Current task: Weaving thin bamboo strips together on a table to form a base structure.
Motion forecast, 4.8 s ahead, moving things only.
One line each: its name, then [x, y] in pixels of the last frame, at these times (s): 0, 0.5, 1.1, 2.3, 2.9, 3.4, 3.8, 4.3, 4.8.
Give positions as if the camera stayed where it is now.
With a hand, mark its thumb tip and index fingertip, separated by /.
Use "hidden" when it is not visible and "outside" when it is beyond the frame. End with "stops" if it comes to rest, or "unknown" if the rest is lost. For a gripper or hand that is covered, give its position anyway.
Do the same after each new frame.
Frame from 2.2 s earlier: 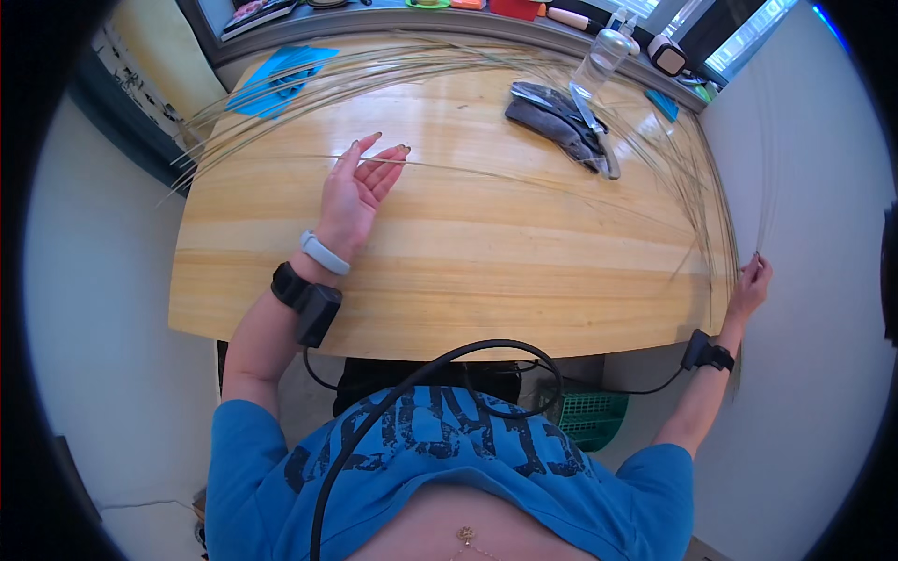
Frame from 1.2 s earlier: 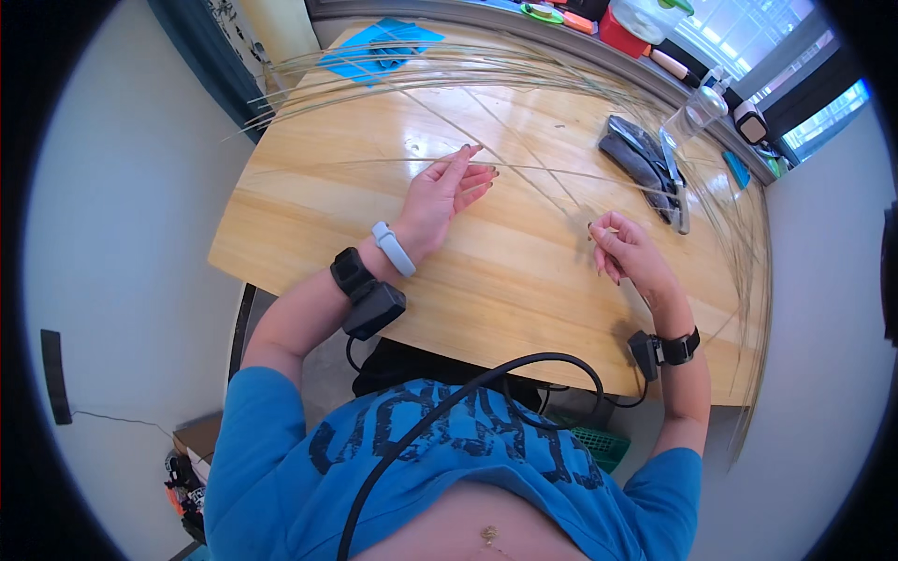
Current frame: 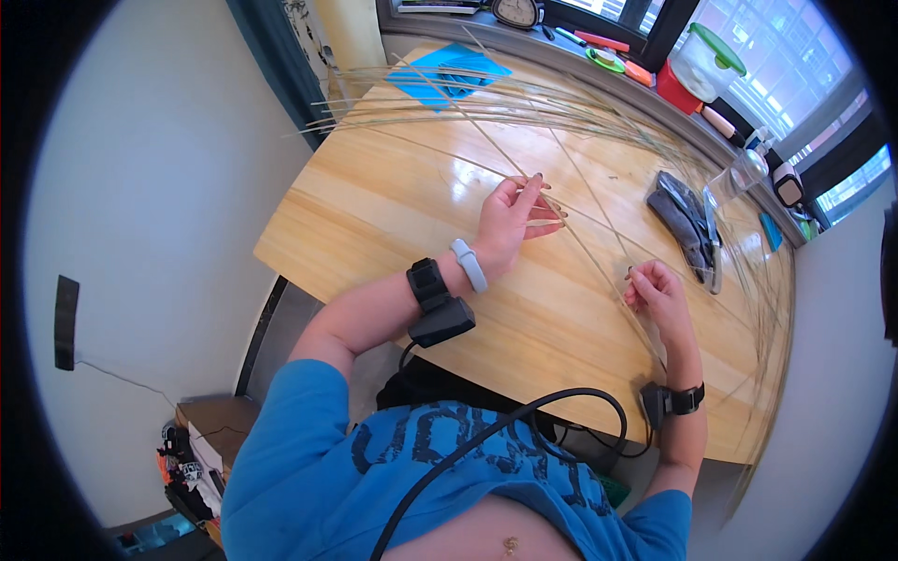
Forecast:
thin bamboo strip: [561, 203] [557, 176] [555, 172] [575, 210] [566, 202] [568, 204] [569, 204] [574, 214] [579, 216]
thin bamboo strip: [542, 194] [532, 184] [533, 189] [552, 225] [553, 225] [554, 226] [553, 225] [553, 231] [541, 227]
thin bamboo strip: [603, 213] [724, 225] [780, 216] hidden [630, 261] [594, 235] [592, 231] [596, 248] [603, 227]
left hand: [539, 177]/[541, 189] [505, 148]/[513, 158] [501, 143]/[511, 153] [541, 178]/[546, 188] [537, 177]/[545, 184] [538, 178]/[545, 182] [537, 177]/[545, 183] [535, 178]/[543, 184] [523, 174]/[531, 182]
right hand: [635, 271]/[631, 278] [741, 267]/[736, 270] [766, 281]/[762, 282] [674, 280]/[667, 279] [643, 271]/[636, 269] [630, 279]/[624, 278] [625, 279]/[620, 280] [620, 281]/[616, 281] [624, 261]/[625, 254]

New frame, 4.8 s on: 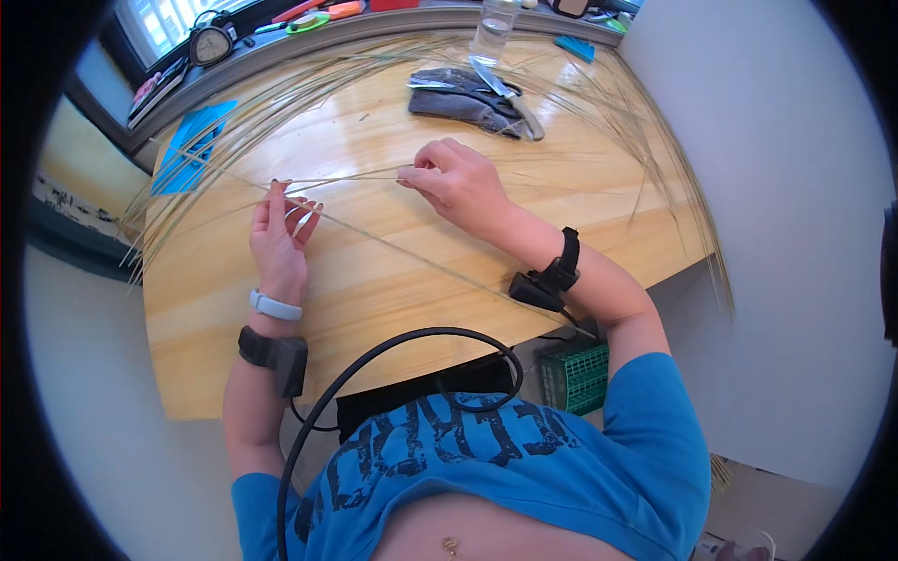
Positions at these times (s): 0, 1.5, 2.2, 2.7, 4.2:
thin bamboo strip: [351, 178] [318, 184] stops
thin bamboo strip: [368, 173] [346, 177] [367, 150] [346, 172] [341, 191]
left hand: [274, 188]/[289, 187] [287, 182]/[307, 188] stops
right hand: [414, 183]/[407, 178] [432, 179]/[427, 172] [440, 168]/[440, 171] [435, 181]/[439, 182] [432, 203]/[427, 204]

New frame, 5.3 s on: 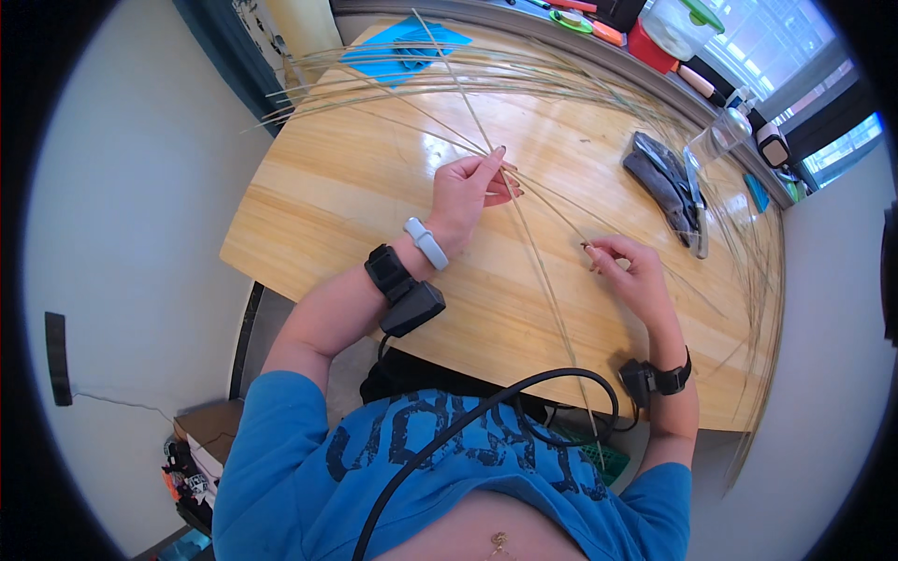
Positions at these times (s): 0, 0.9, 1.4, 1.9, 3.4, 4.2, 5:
thin bamboo strip: [525, 178] [527, 179] [526, 180] [525, 184] [534, 184] [538, 185] [540, 195]
thin bamboo strip: [533, 194] [538, 194] [536, 193] [535, 195] [610, 158] [573, 178] [552, 167]
left hand: [502, 151]/[511, 169] [498, 146]/[508, 163] [500, 149]/[511, 165] [503, 151]/[513, 168] [510, 151]/[520, 171] [513, 155]/[524, 176] [520, 162]/[527, 180]
right hand: [590, 254]/[590, 245] [577, 244]/[585, 244] [556, 229]/[566, 207] [558, 220]/[556, 209] [619, 168]/[613, 163] [591, 192]/[579, 185] [576, 174]/[561, 169]

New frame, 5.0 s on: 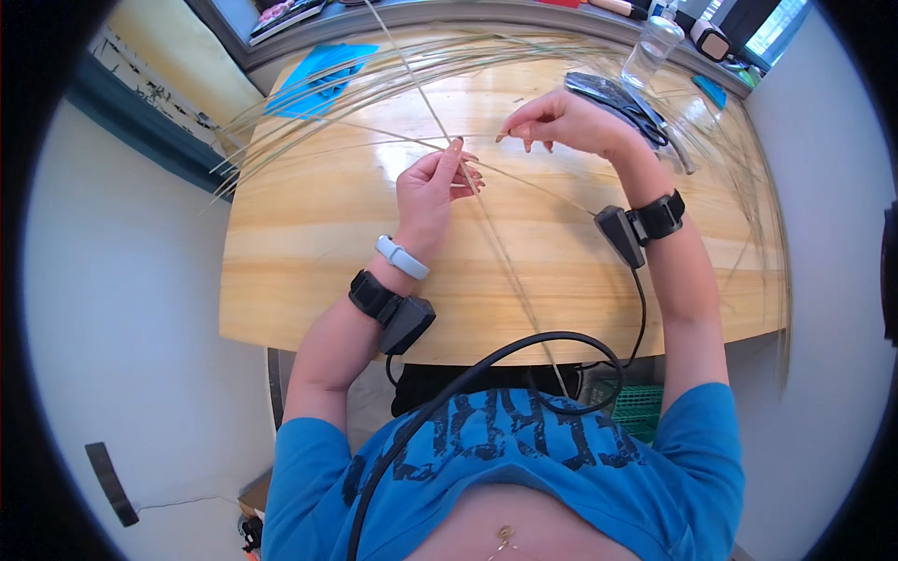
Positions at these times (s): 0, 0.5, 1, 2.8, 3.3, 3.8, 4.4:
thin bamboo strip: [488, 167] [487, 167] [491, 167] [470, 158] stops
thin bamboo strip: [491, 136] [476, 150] [484, 146] [475, 163] [477, 163] [474, 162] [477, 170]
left hand: [456, 143]/[471, 158] [452, 147]/[465, 162] [464, 147]/[476, 165] [456, 144]/[465, 163] [456, 151]/[465, 169] [441, 180]/[445, 150] [478, 216]/[464, 171]
right hand: [517, 134]/[501, 135] [499, 150]/[482, 151] [505, 139]/[490, 146] [486, 171]/[484, 157] [488, 170]/[493, 164] stops

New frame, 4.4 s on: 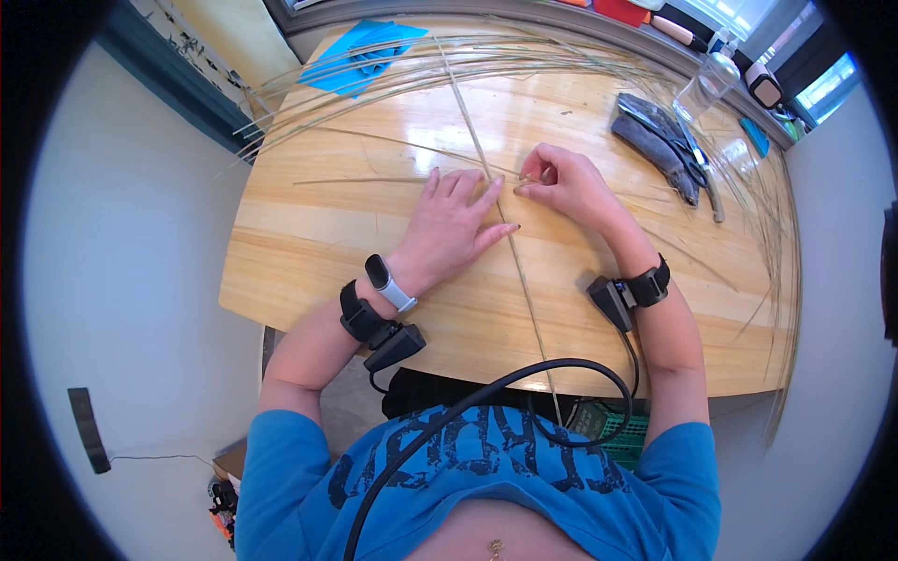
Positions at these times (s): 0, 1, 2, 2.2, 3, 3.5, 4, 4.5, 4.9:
thin bamboo strip: [505, 171] [505, 174] [498, 168] [501, 169] [498, 174] [498, 181] stops
left hand: [507, 229]/[501, 179] [514, 235]/[506, 181] [472, 168]/[476, 156] [476, 169]/[471, 160] [481, 179]/[469, 175] [484, 188]/[464, 184] [484, 186]/[471, 177] [470, 198]/[472, 191] [486, 213]/[486, 192]

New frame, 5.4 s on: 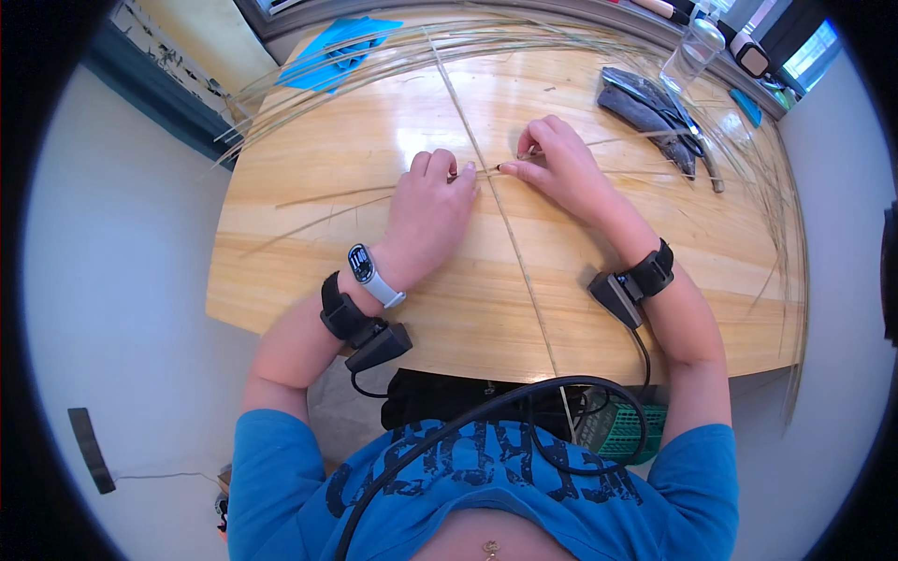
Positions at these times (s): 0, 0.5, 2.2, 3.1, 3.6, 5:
thin bamboo strip: [484, 173] [489, 174] [509, 179] [512, 184] [508, 189] [517, 209]
thin bamboo strip: [492, 189] [492, 189] [507, 194] [511, 202] [507, 200] [512, 223]
thin bamboo strip: [491, 168] [494, 171] [510, 173] [513, 176] [510, 182] [516, 198]
left hand: [468, 191]/[474, 169] [463, 184]/[479, 168] [476, 201]/[502, 175] [486, 201]/[509, 178] [487, 206]/[512, 178] [497, 211]/[512, 194]
right hand: [506, 168]/[526, 154] [508, 172]/[526, 166] [623, 137]/[629, 135] [525, 211]/[536, 185] [524, 216]/[524, 185] [532, 226]/[526, 206]

